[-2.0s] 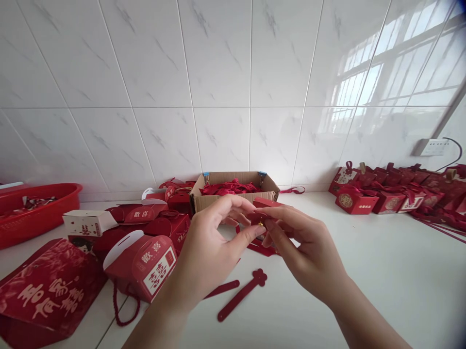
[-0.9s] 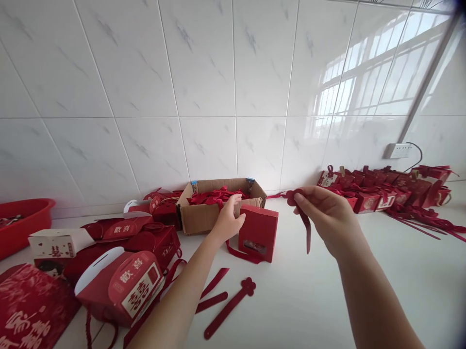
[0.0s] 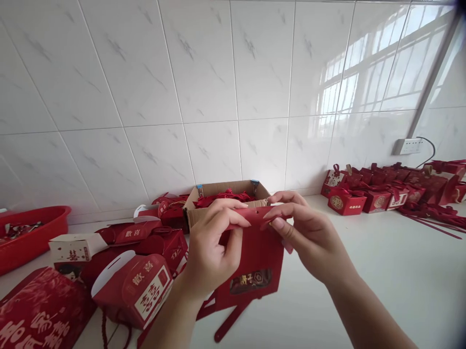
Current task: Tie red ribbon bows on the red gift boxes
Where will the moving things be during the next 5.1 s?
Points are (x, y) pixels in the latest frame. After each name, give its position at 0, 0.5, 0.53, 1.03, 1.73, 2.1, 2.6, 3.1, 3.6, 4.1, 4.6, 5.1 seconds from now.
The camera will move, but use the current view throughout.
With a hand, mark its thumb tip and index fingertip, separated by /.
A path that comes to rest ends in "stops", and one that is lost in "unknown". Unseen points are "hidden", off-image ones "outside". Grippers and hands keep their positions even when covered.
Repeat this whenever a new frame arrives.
red gift box with oval window: (253, 256) (263, 239) (264, 238) (271, 241) (263, 254) (261, 254) (263, 262) (251, 256) (252, 247) (252, 247) (253, 251) (264, 235)
red strap with flower end: (268, 223) (276, 246) (277, 246) (280, 253) (270, 226) (248, 227) (222, 231) (217, 266) (240, 277) (240, 279) (250, 293) (265, 293)
left hand: (236, 223)/(249, 231) (241, 250)/(256, 263) (241, 252)/(258, 264) (248, 260)/(265, 268) (275, 237)/(241, 206) (255, 231)/(246, 213) unknown
right hand: (274, 218)/(266, 221) (278, 235)/(267, 240) (279, 236)/(268, 241) (274, 231)/(272, 227) (269, 218)/(275, 227) (265, 220)/(266, 223) (263, 227)/(267, 228) (258, 270)/(254, 268) (270, 277)/(261, 284) (273, 276)/(261, 285) (278, 274)/(270, 275) (283, 255)/(274, 253)

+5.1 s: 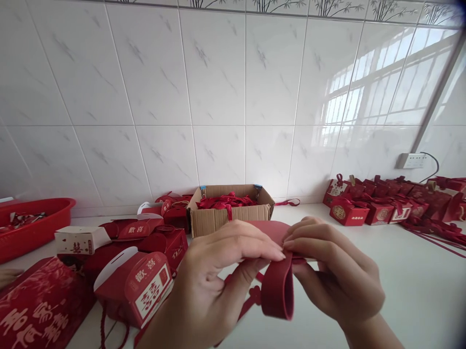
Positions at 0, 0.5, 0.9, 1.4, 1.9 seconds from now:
red gift box with oval window: (271, 238) (281, 237) (278, 240) (274, 239) (264, 256)
red strap with flower end: (277, 291) (275, 284) (273, 278) (269, 255) (259, 218)
left hand: (262, 264)/(286, 264) (256, 265)/(286, 262) (254, 258)/(284, 256) (253, 246)/(274, 245) (259, 228)/(254, 214)
right hand: (293, 256)/(286, 254) (294, 258)/(286, 262) (287, 251)/(281, 248) (280, 243)/(277, 241) (270, 233)/(269, 224)

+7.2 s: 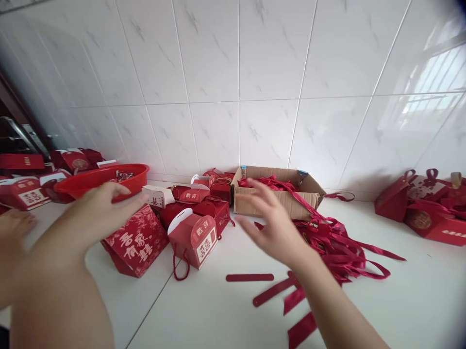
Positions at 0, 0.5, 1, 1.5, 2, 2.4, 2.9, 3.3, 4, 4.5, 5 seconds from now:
red floral gift box with gold characters: (136, 239) (195, 236) (243, 232) (260, 240) (263, 246) (288, 246) (297, 250) (299, 232) (314, 256) (321, 257) (327, 246)
red strap with gold stud: hidden hidden hidden hidden hidden (322, 201) (320, 242) (318, 249) (333, 230) (330, 225) (307, 218)
right hand: (240, 221)/(235, 201) (366, 196)/(368, 175) (334, 216)/(323, 205) (308, 226)/(300, 225) (303, 219)/(298, 220) (342, 203)/(334, 198) (326, 239)/(317, 240) (325, 243)/(315, 240) (334, 227)/(335, 225) (329, 225)/(339, 207) (345, 207)/(360, 214)

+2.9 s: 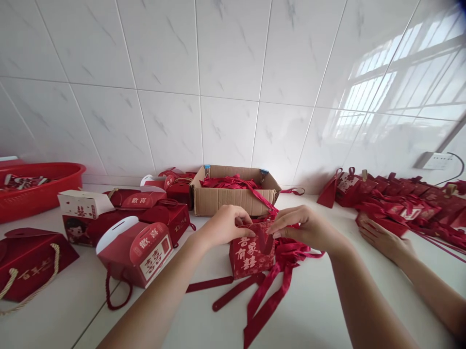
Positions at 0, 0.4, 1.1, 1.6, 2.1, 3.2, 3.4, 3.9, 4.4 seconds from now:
red floral gift box with gold characters: (252, 249) (250, 232) (255, 257) (261, 256) (272, 243) (265, 253) (265, 251) (262, 253) (261, 255)
red strap with gold stud: (269, 238) (265, 247) (274, 227) (272, 222) (255, 218) (249, 226) stops
left hand: (258, 235)/(253, 229) (255, 208)/(254, 208) (262, 217)/(270, 214) (265, 223)/(275, 221) (248, 229)/(232, 244) (254, 220)/(264, 221) (255, 220)/(265, 223) (250, 222)/(262, 228) (253, 223)/(263, 229)
right hand: (274, 236)/(267, 237) (272, 239)/(263, 238) (277, 223)/(273, 222) (272, 222)/(280, 205) (286, 204)/(298, 209) (267, 240)/(280, 242) (269, 240)/(280, 245) (270, 244)/(278, 249) (270, 245)/(278, 252)

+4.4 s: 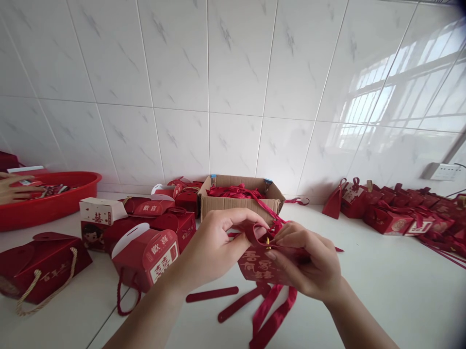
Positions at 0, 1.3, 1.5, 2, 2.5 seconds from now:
red strap with gold stud: (258, 235) (257, 243) (254, 246) (258, 251) (259, 249)
left hand: (260, 229)/(269, 236) (257, 238)/(271, 250) (252, 239)/(270, 251) (259, 242)/(274, 252) (256, 241)/(275, 246)
right hand: (275, 252)/(283, 257) (277, 247)/(278, 249) (278, 243)/(275, 247) (280, 244)/(276, 249) (282, 245)/(281, 254)

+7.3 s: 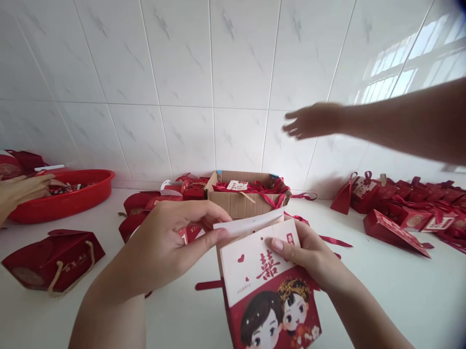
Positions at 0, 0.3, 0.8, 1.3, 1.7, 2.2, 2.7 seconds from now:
red and cream gift box with cartoon couple: (268, 286) (272, 278) (272, 264) (271, 259) (269, 252) (174, 197) (157, 195)
left hand: (227, 229)/(229, 229) (237, 217)/(247, 222) (255, 223)/(252, 217) (240, 215)/(254, 218) (263, 209)/(255, 203) (158, 164)/(149, 153) (144, 159)/(134, 147)
right hand: (269, 239)/(263, 230) (270, 225)/(266, 223) (278, 220)/(278, 221) (284, 215)/(279, 213) (286, 211)/(281, 210) (301, 200)/(296, 201) (256, 252)/(253, 252)

